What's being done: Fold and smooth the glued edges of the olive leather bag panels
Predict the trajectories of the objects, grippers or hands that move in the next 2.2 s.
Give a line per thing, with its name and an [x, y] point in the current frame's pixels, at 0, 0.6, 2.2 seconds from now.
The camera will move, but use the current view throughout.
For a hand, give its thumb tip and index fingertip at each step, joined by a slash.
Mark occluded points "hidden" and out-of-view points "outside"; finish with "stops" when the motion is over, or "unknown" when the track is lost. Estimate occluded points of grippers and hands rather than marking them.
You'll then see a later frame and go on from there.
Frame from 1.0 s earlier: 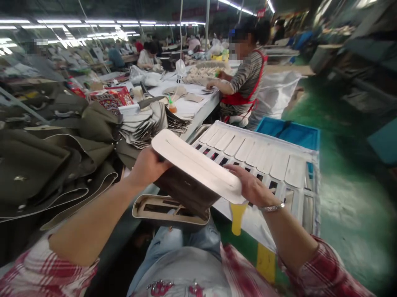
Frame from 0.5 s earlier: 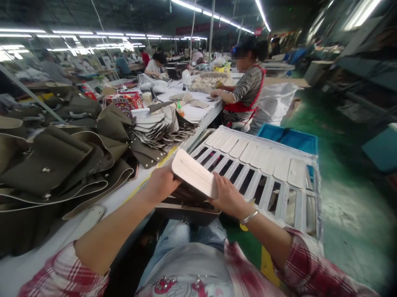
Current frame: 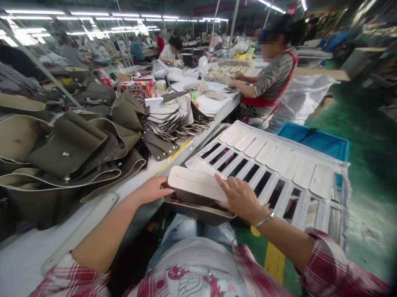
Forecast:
cream oblong base panel with dark divider: [198, 185] [197, 198] [213, 201]
olive leather bag body: [198, 210] [199, 213] [218, 219]
left hand: [172, 190]/[173, 186] [177, 188]/[178, 182] [218, 219]/[227, 198]
right hand: [220, 202]/[219, 176] [215, 211]/[209, 188] [236, 207]/[230, 201]

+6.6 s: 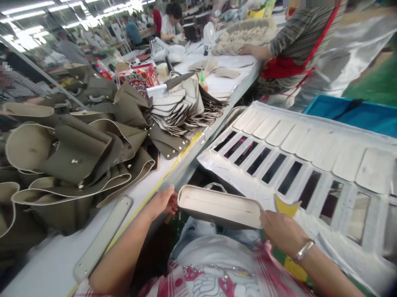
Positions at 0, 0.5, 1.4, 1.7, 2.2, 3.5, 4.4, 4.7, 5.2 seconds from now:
cream oblong base panel with dark divider: [220, 207] [223, 207] [223, 206] [224, 206] [221, 204] [213, 207] [212, 207] [213, 206] [223, 212]
olive leather bag body: [220, 220] [223, 221] [223, 221] [224, 221] [221, 219] [212, 211] [211, 210] [212, 209] [221, 226]
left hand: [178, 187]/[182, 202] [182, 195]/[178, 204] [185, 194]/[180, 202] [187, 193]/[178, 202] [188, 195]/[176, 200] [250, 247]/[250, 227] [251, 243]/[251, 220] [257, 251]/[258, 216] [187, 195]/[180, 196]
right hand: [270, 226]/[266, 225] [268, 219]/[269, 225] [267, 220]/[268, 224] [268, 219]/[269, 225] [265, 218]/[266, 226] [263, 218]/[265, 233] [256, 210]/[264, 221] [253, 213]/[267, 225] [257, 217]/[277, 234]

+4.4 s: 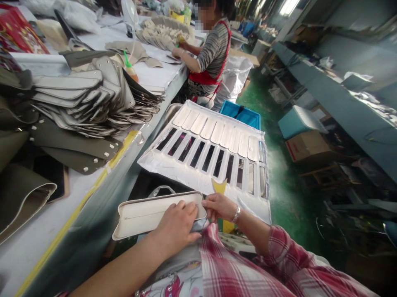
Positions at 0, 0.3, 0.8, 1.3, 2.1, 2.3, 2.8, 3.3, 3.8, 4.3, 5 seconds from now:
cream oblong base panel with dark divider: [159, 215] [160, 215] [171, 218] [173, 218] [178, 218] [178, 219] [171, 216] [167, 216] [164, 216] [163, 214] [169, 217]
olive leather bag body: [159, 219] [158, 220] [171, 235] [143, 200] [178, 228] [177, 228] [170, 220] [169, 210] [162, 209] [163, 214] [168, 214]
left hand: [200, 235]/[197, 212] [205, 242]/[202, 207] [122, 217]/[111, 222] [126, 211]/[115, 208] [191, 200]/[199, 197] [190, 203]/[198, 200] [182, 206]/[192, 199] [157, 207]/[175, 200] [129, 213]/[149, 202] [114, 215]/[134, 200] [189, 228]/[191, 224]
right hand: [200, 201]/[207, 207] [198, 205]/[209, 210] [201, 208]/[216, 215] [187, 181]/[192, 188] [202, 196]/[198, 199] [203, 198]/[199, 202] [195, 199]/[197, 196] [185, 200]/[176, 199] [156, 201]/[146, 203] [129, 206]/[127, 208] [208, 224]/[204, 216]

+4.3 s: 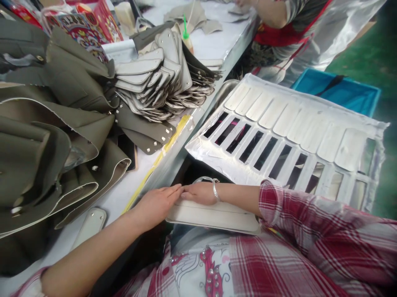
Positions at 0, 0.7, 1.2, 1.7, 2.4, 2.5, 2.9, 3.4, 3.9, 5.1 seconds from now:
cream oblong base panel with dark divider: [212, 214] [221, 224] [220, 227] [218, 225] [220, 224] [220, 224] [218, 223] [215, 218] [214, 213] [211, 213]
olive leather bag body: [212, 214] [221, 221] [220, 223] [218, 221] [220, 221] [220, 221] [218, 221] [215, 218] [216, 220] [213, 222]
left hand: [169, 201]/[185, 191] [244, 245]/[247, 241] [246, 244]/[244, 246] [245, 241]/[245, 242] [245, 241]/[247, 241] [246, 241]/[248, 240] [245, 240]/[244, 238] [233, 231]/[232, 232] [222, 227]/[219, 231] [188, 220]/[189, 222]
right hand: [182, 197]/[179, 196] [270, 250]/[266, 239] [268, 247]/[264, 248] [261, 245]/[262, 243] [266, 246]/[260, 248] [265, 243]/[263, 243] [254, 236]/[265, 257] [245, 229]/[239, 242] [237, 223]/[230, 234] [207, 219]/[200, 231]

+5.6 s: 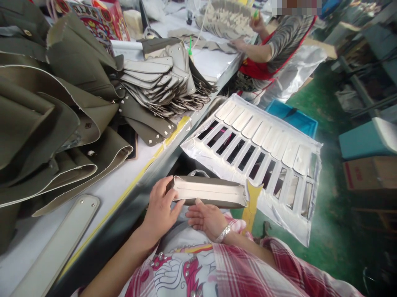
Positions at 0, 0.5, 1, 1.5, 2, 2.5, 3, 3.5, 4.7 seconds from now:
cream oblong base panel with dark divider: [209, 192] [208, 190] [210, 193] [223, 204] [219, 201] [219, 200] [223, 199] [218, 199] [232, 203]
olive leather bag body: [210, 201] [207, 200] [210, 203] [223, 216] [218, 208] [219, 207] [226, 209] [221, 210] [234, 213]
yellow plastic scraper: [253, 196] [253, 196] [253, 196] [254, 199] [246, 199] [237, 199] [235, 197] stops
left hand: [181, 200]/[180, 198] [174, 197]/[174, 200] [176, 196]/[173, 183] [205, 213]/[194, 188] [240, 216]/[243, 190] [243, 214]/[246, 190] [255, 198]/[245, 188] [249, 183]/[245, 191] [259, 187]/[250, 193]
right hand: [195, 199]/[189, 209] [181, 195]/[175, 207] [181, 196]/[170, 213] [279, 220]/[273, 227] unknown

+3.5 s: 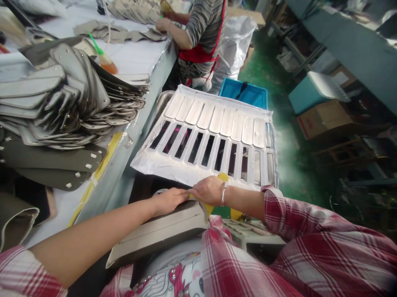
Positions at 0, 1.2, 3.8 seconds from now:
cream oblong base panel with dark divider: [158, 232] [174, 230] [153, 236]
olive leather bag body: [163, 245] [177, 244] [153, 246]
yellow plastic scraper: [208, 194] [207, 193] [204, 219]
left hand: [192, 195]/[194, 201] [200, 198]/[199, 201] [194, 229]/[197, 198]
right hand: [190, 192]/[198, 194] [208, 192]/[207, 190] [208, 234]/[209, 237]

